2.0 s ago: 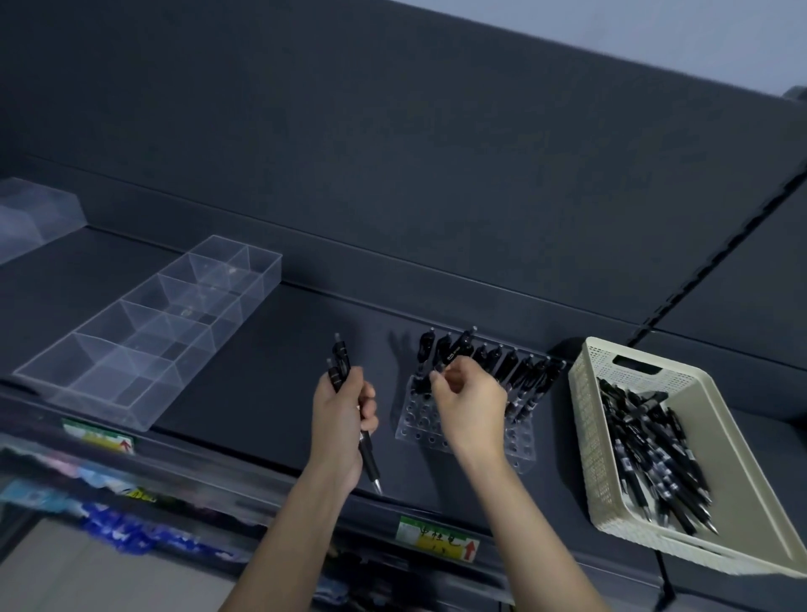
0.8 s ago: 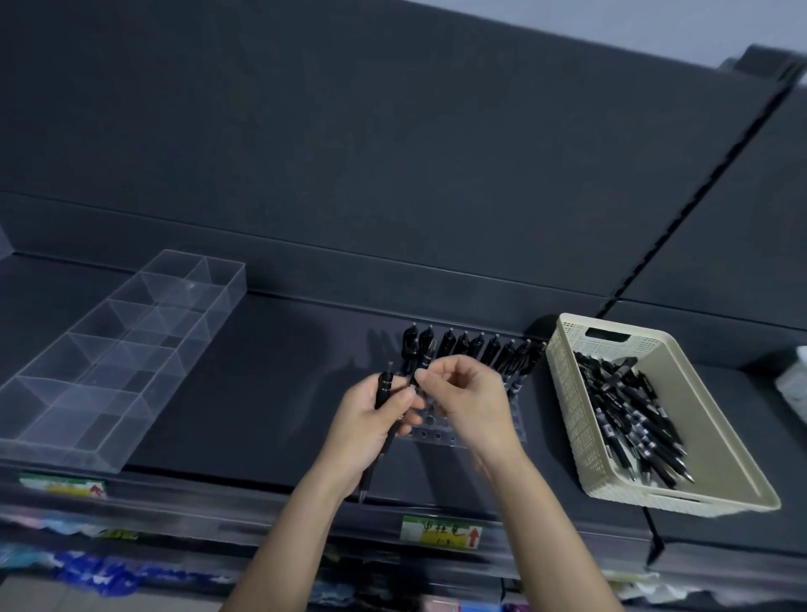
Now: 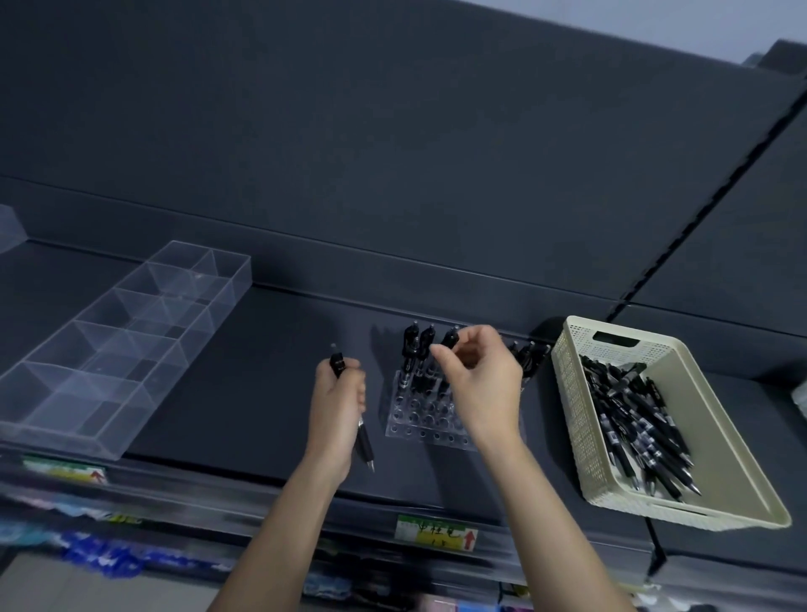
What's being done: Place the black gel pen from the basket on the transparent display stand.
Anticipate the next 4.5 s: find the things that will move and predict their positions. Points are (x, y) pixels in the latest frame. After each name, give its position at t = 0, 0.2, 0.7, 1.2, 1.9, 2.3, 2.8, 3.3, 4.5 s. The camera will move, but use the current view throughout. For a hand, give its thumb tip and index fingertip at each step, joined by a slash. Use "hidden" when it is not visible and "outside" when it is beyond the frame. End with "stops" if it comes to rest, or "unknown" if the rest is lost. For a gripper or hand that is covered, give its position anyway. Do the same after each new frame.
black gel pen: (353, 409) (359, 406) (370, 405) (418, 407) (451, 374) (442, 368) (438, 371) hidden hidden
left hand: (358, 375)/(361, 367) (361, 363)/(367, 370) (378, 373)/(377, 370) (416, 375)/(417, 370) (422, 411)/(409, 382) (421, 413)/(412, 386) (413, 407)/(391, 376) (527, 435)/(530, 402) (647, 432)/(605, 370)
right hand: (435, 344)/(457, 347) (422, 351)/(441, 353) (421, 364)/(437, 352) (422, 414)/(419, 410) (454, 369)/(456, 378) (446, 379)/(451, 393) (472, 396)/(471, 382) (588, 411)/(583, 400) (729, 419)/(708, 388)

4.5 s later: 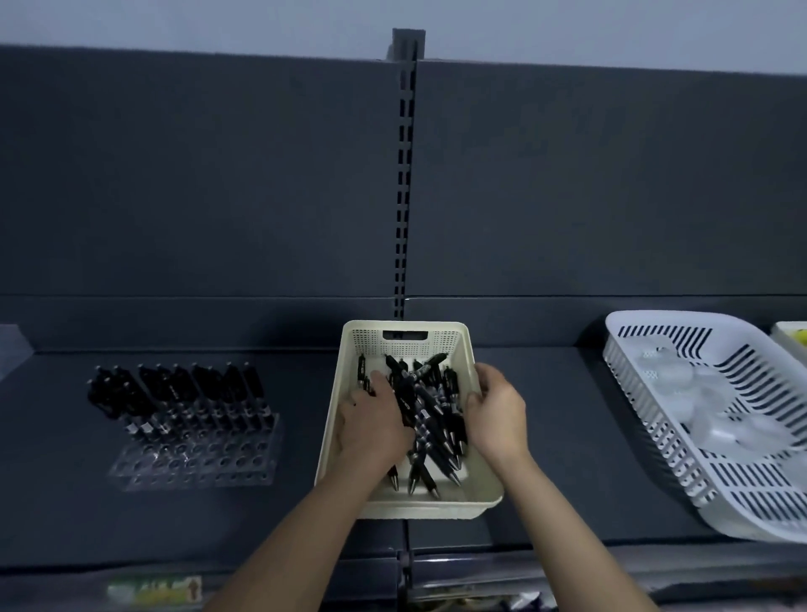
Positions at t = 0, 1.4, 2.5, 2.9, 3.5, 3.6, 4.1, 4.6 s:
bunch of black gel pens: (391, 423) (350, 412) (210, 397) (37, 438) outside outside outside (19, 517)
black gel pen: hidden hidden (323, 378) (212, 410) (153, 412) (153, 410) (153, 409) hidden
left hand: (414, 426)/(375, 370) (356, 356)/(355, 355) (233, 344)/(234, 333) (67, 380)/(70, 372) outside outside (9, 453)/(6, 455) (35, 457)/(34, 452)
right hand: (482, 397)/(468, 369) (439, 396)/(420, 386) (330, 352)/(340, 362) (226, 390)/(220, 411) (153, 394)/(168, 402) (152, 397)/(168, 411) (159, 397)/(165, 418) (124, 437)/(137, 435)

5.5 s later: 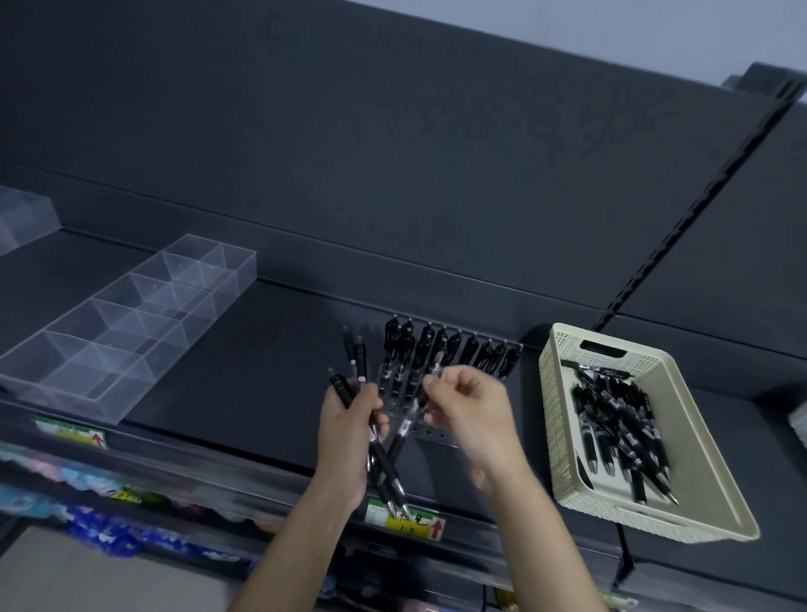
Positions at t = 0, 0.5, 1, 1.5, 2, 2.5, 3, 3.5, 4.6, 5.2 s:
bunch of black gel pens: (371, 430) (350, 427) (349, 421) (401, 429) (386, 415) (380, 426) (394, 436) (397, 437) (393, 438) (420, 435)
black gel pen: (417, 404) (457, 370) (456, 373) hidden hidden hidden hidden hidden hidden hidden
black gel pen: hidden hidden hidden (448, 363) (497, 368) (469, 376) hidden hidden hidden hidden
black gel pen: hidden hidden hidden hidden (392, 380) (396, 381) (424, 382) (490, 393) (482, 378) hidden
left hand: (375, 386)/(372, 383) (351, 384)/(348, 381) (363, 389)/(355, 379) (440, 395)/(442, 384) (401, 376)/(400, 385) (401, 385)/(407, 385) (424, 396)/(428, 384) (418, 399)/(429, 386) (412, 391)/(409, 384) (464, 394)/(451, 381)
right hand: (426, 379)/(431, 395) (468, 348)/(469, 348) (453, 363)/(459, 365) (449, 355)/(444, 369) (499, 361)/(504, 377) (468, 371)/(481, 388) (455, 387)/(457, 390) (518, 371)/(522, 383) (481, 368)/(488, 386) (434, 436)/(438, 442)

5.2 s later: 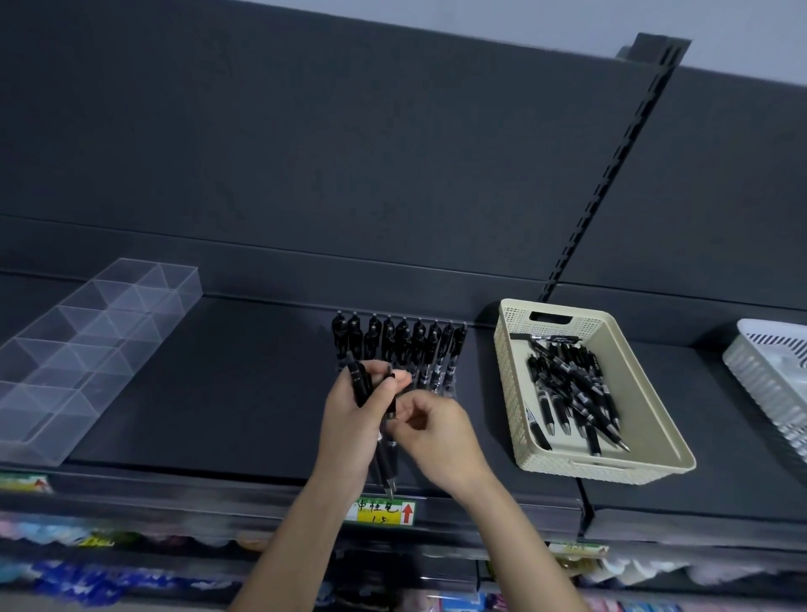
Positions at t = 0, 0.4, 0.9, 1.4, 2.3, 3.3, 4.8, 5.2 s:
bunch of black gel pens: (371, 424) (353, 423) (349, 422) (360, 416) hidden hidden hidden hidden
black gel pen: (390, 423) (466, 352) (450, 362) hidden hidden hidden hidden hidden
black gel pen: hidden hidden hidden hidden (367, 421) (319, 358) (342, 358) (336, 356)
left hand: (409, 377)/(396, 367) (365, 378)/(374, 367) (357, 374)/(363, 367) (368, 367)/(377, 365) (363, 362)/(377, 371) (311, 341)/(316, 333) (343, 355)/(332, 363) (343, 360)/(324, 357)
right hand: (390, 423)/(393, 428) (474, 343)/(472, 343) (453, 352)/(452, 351) (440, 376)/(446, 375) (469, 357)/(476, 365) (410, 402)/(401, 392) stops

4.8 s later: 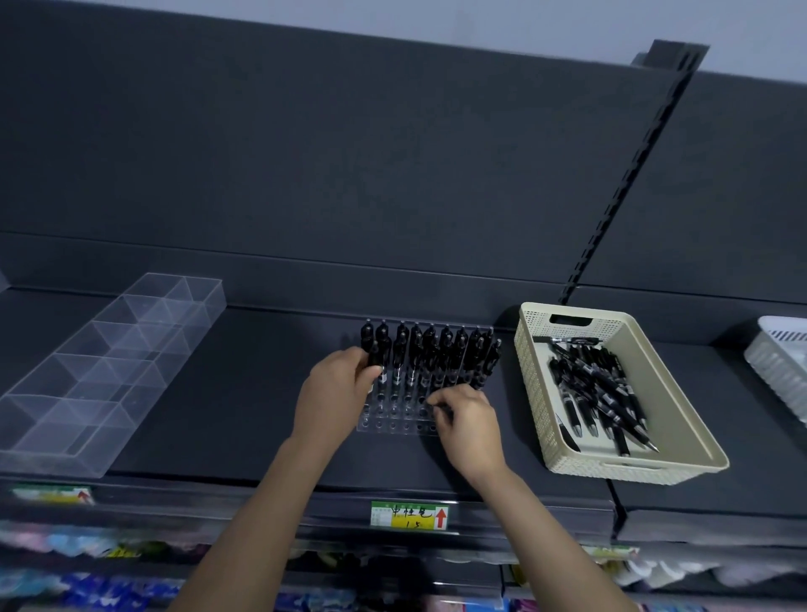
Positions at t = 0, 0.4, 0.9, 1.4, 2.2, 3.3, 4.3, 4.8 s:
bunch of black gel pens: hidden hidden hidden hidden (598, 395) (574, 390) (561, 417) (580, 421)
black gel pen: hidden hidden hidden hidden hidden hidden (557, 402) (615, 348)
black gel pen: hidden hidden hidden hidden hidden hidden (555, 414) (604, 359)
left hand: (374, 362)/(363, 370) (374, 367)/(356, 364) (466, 410)/(464, 378) (615, 399)/(602, 375) (620, 381)/(572, 363) (601, 364)/(600, 368) (585, 374)/(574, 378) (601, 375)/(577, 367)
right hand: (441, 409)/(427, 398) (443, 408)/(429, 400) (510, 413)/(504, 394) (656, 383)/(639, 375) (674, 378)/(652, 364) (598, 377)/(579, 360) (547, 416)/(569, 407) (601, 360)/(602, 368)

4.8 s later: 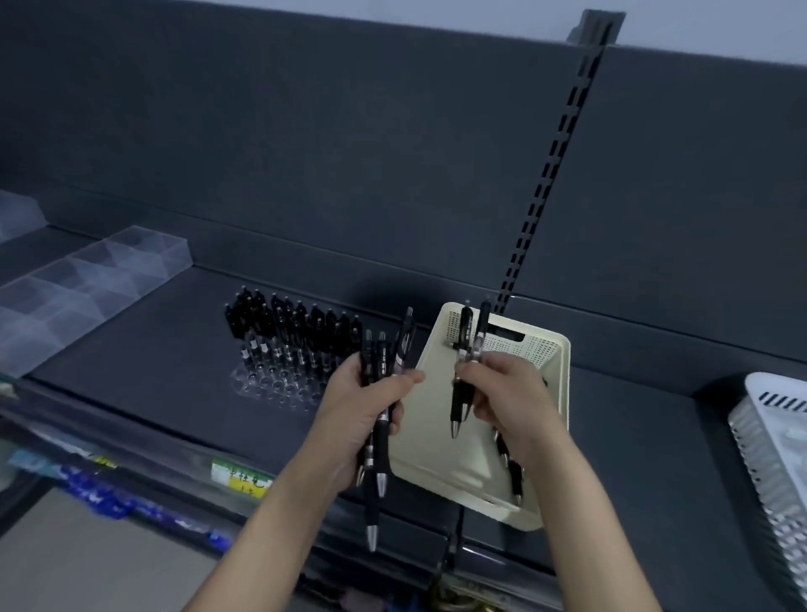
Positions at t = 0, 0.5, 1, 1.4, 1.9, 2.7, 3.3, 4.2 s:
bunch of black gel pens: (378, 423) (262, 376) (141, 346) (139, 353) (142, 356) (154, 379) (153, 387) (166, 409)
black gel pen: (475, 360) (320, 349) (303, 346) (262, 339) (259, 341) hidden hidden hidden
black gel pen: (460, 370) (292, 355) hidden hidden hidden hidden hidden hidden
left hand: (419, 380)/(402, 368) (294, 341)/(280, 325) (166, 318)/(149, 307) (158, 324)/(145, 317) (161, 325)/(146, 320) (166, 332)/(168, 335) (168, 343)/(170, 348) (194, 352)/(210, 363)
right hand: (455, 370)/(456, 379) (294, 371)/(291, 383) (293, 341)/(288, 344) (259, 336)/(263, 347) (253, 349)/(261, 363) (261, 337)/(264, 344) (268, 348)/(270, 361) (217, 335)/(213, 354)

